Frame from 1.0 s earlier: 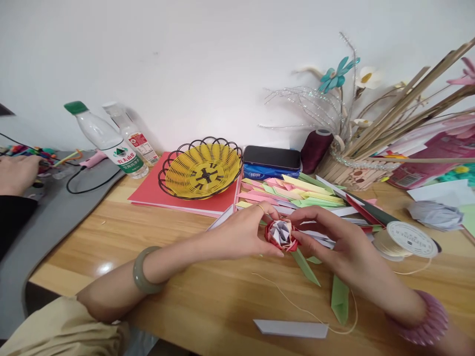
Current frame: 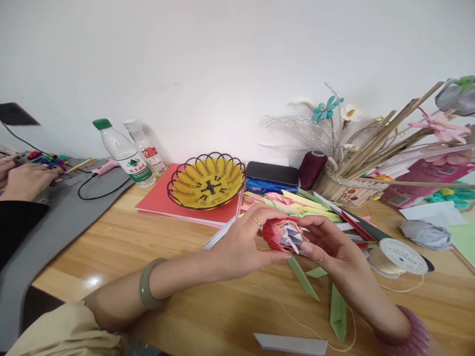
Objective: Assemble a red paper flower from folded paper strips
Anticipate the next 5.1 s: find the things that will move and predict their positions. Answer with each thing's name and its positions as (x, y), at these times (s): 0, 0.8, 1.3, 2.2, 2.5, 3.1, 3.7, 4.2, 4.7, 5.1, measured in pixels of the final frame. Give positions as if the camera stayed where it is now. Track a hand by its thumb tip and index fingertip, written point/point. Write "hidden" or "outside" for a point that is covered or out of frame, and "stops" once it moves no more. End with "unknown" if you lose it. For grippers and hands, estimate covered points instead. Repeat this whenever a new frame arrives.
red paper flower with white center: (284, 235) (288, 246) (286, 242) (284, 239) (282, 239) (278, 235) (282, 248) (270, 252) (271, 255) (277, 253)
left hand: (293, 260)/(289, 219) (286, 259)/(303, 230) (294, 264)/(299, 231) (290, 255)/(292, 230) (289, 254)/(294, 233) (278, 223)/(276, 223) (280, 237)/(280, 239) (270, 228)/(271, 234) (272, 240)/(273, 241) (272, 241)/(272, 245)
right hand: (301, 239)/(297, 225) (304, 249)/(299, 242) (302, 247)/(296, 240) (296, 237)/(299, 225) (295, 235)/(293, 230) (298, 236)/(299, 235) (293, 240)/(289, 243) (287, 245)/(284, 250) (283, 249)/(278, 247) (285, 242)/(281, 245)

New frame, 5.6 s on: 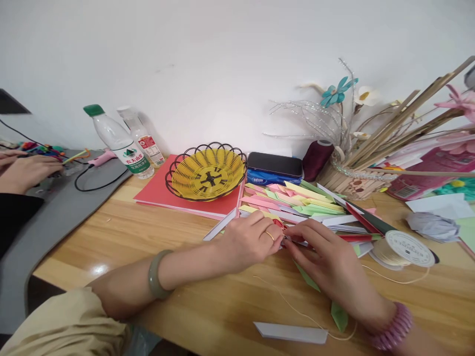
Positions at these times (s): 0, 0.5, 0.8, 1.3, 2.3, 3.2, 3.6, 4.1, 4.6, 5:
red paper flower with white center: (281, 235) (282, 237) (281, 236) (283, 236) (280, 243) (287, 240) (286, 240) (294, 242) stops
left hand: (277, 237)/(276, 239) (274, 242)/(278, 237) (274, 245)/(281, 241) (278, 240)/(280, 238) (275, 226)/(272, 230) (286, 231)/(281, 234) (291, 236)/(282, 224) (292, 264)/(303, 208) (288, 245)/(300, 225) (283, 238)/(298, 220)
right hand: (289, 240)/(284, 238) (293, 245)/(289, 247) (289, 240)/(285, 240) (289, 240)/(283, 243) (274, 254)/(275, 224) (290, 247)/(282, 226) (290, 247)/(282, 228) (295, 247)/(295, 229) (291, 246)/(293, 227) (291, 245)/(291, 223)

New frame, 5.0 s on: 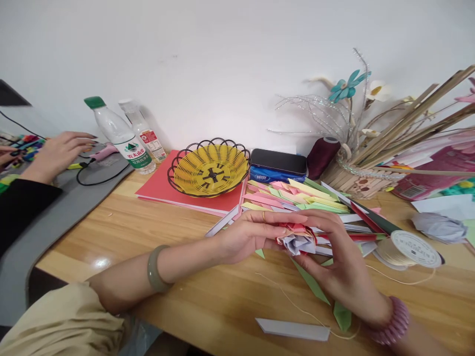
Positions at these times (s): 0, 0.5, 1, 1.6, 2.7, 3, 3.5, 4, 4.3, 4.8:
red paper flower with white center: (297, 238) (287, 226) (288, 223) (288, 224) (290, 227) (289, 227) (301, 227) (298, 231) (297, 230) (292, 229)
left hand: (288, 235)/(304, 218) (292, 235)/(307, 212) (287, 230)/(295, 211) (288, 237)/(302, 217) (284, 236)/(294, 218) (290, 238)/(292, 211) (293, 224)/(298, 205) (292, 218)/(294, 212) (294, 230)/(294, 212) (300, 247)/(294, 218)
right hand: (294, 243)/(296, 221) (302, 239)/(304, 238) (302, 233)/(291, 230) (296, 235)/(292, 230) (296, 231)/(290, 237) (299, 231)/(298, 242) (323, 231)/(316, 221) (320, 226)/(313, 221) (313, 237)/(307, 231) (306, 241)/(303, 243)

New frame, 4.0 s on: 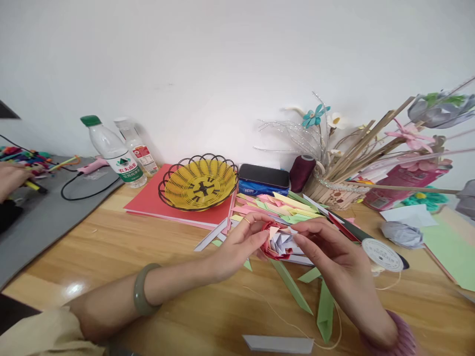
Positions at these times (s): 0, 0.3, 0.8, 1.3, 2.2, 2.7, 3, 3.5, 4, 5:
red paper flower with white center: (278, 241) (277, 240) (273, 239) stops
left hand: (272, 229)/(275, 223) (273, 240)/(275, 224) (279, 256)/(274, 229) (284, 254)/(270, 225) (283, 257)/(268, 221) (284, 260)/(273, 220) (282, 259)/(275, 223) (280, 249)/(273, 223) (277, 248)/(271, 223) (275, 240)/(274, 224)
right hand: (296, 236)/(291, 231) (291, 246)/(285, 240) (285, 250)/(282, 251) (294, 253)/(286, 248) (290, 250)/(290, 244) (288, 251)/(279, 243) (289, 253)/(276, 242) (285, 245)/(277, 239) (284, 241)/(279, 238) (287, 244)/(283, 245)

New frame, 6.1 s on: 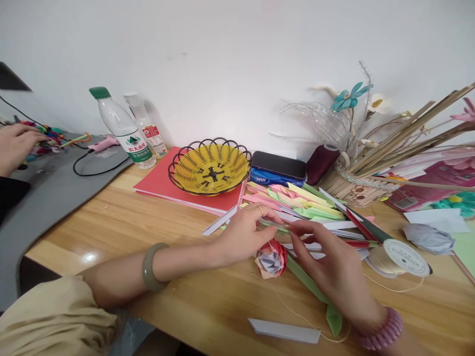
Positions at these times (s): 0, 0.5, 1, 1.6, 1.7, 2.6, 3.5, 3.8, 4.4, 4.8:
red paper flower with white center: (271, 259) (270, 246) (271, 249) (276, 252) (276, 253) (278, 250) (281, 252) (282, 252) (282, 255) (282, 256)
left hand: (273, 227)/(281, 225) (263, 231)/(262, 235) (263, 240)/(268, 244) (277, 243)/(277, 249) (276, 243)/(276, 247) (274, 241)/(273, 244) (278, 241)/(276, 246) stops
right hand: (295, 238)/(293, 230) (286, 249)/(278, 239) (280, 249)/(277, 256) (283, 249)/(277, 248) (284, 249)/(278, 248) (287, 244)/(281, 245) (285, 244)/(283, 247) (289, 244)/(285, 248) (292, 249)/(283, 249) (289, 249)/(281, 247)

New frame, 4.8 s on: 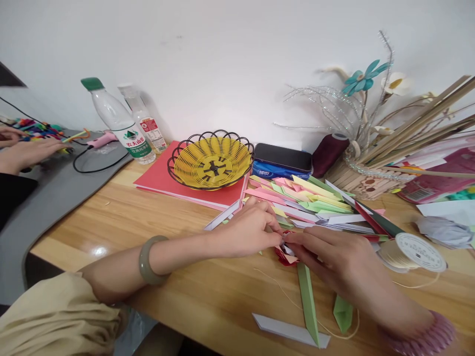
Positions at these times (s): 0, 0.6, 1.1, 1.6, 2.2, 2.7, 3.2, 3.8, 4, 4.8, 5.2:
red paper flower with white center: (287, 251) (289, 249) (293, 248) (293, 252) (293, 252) (292, 249) (291, 226) (288, 230) (290, 230) (286, 224) (286, 224)
left hand: (280, 239)/(281, 242) (273, 229)/(281, 226) (278, 237)/(283, 234) (279, 239)/(281, 243) (278, 234)/(281, 240) (291, 257)/(308, 229) (304, 253)/(292, 211) (304, 257)/(287, 215) (309, 259)/(290, 220) (305, 252)/(285, 209) (289, 252)/(284, 210)
right hand: (295, 244)/(285, 241) (297, 243)/(290, 247) (300, 238)/(292, 236) (297, 245)/(286, 243) (298, 244)/(290, 251) (299, 266)/(294, 237) (319, 241)/(314, 219) (308, 247)/(305, 244) (311, 255)/(303, 249) (305, 240)/(293, 237) (301, 241)/(291, 239)

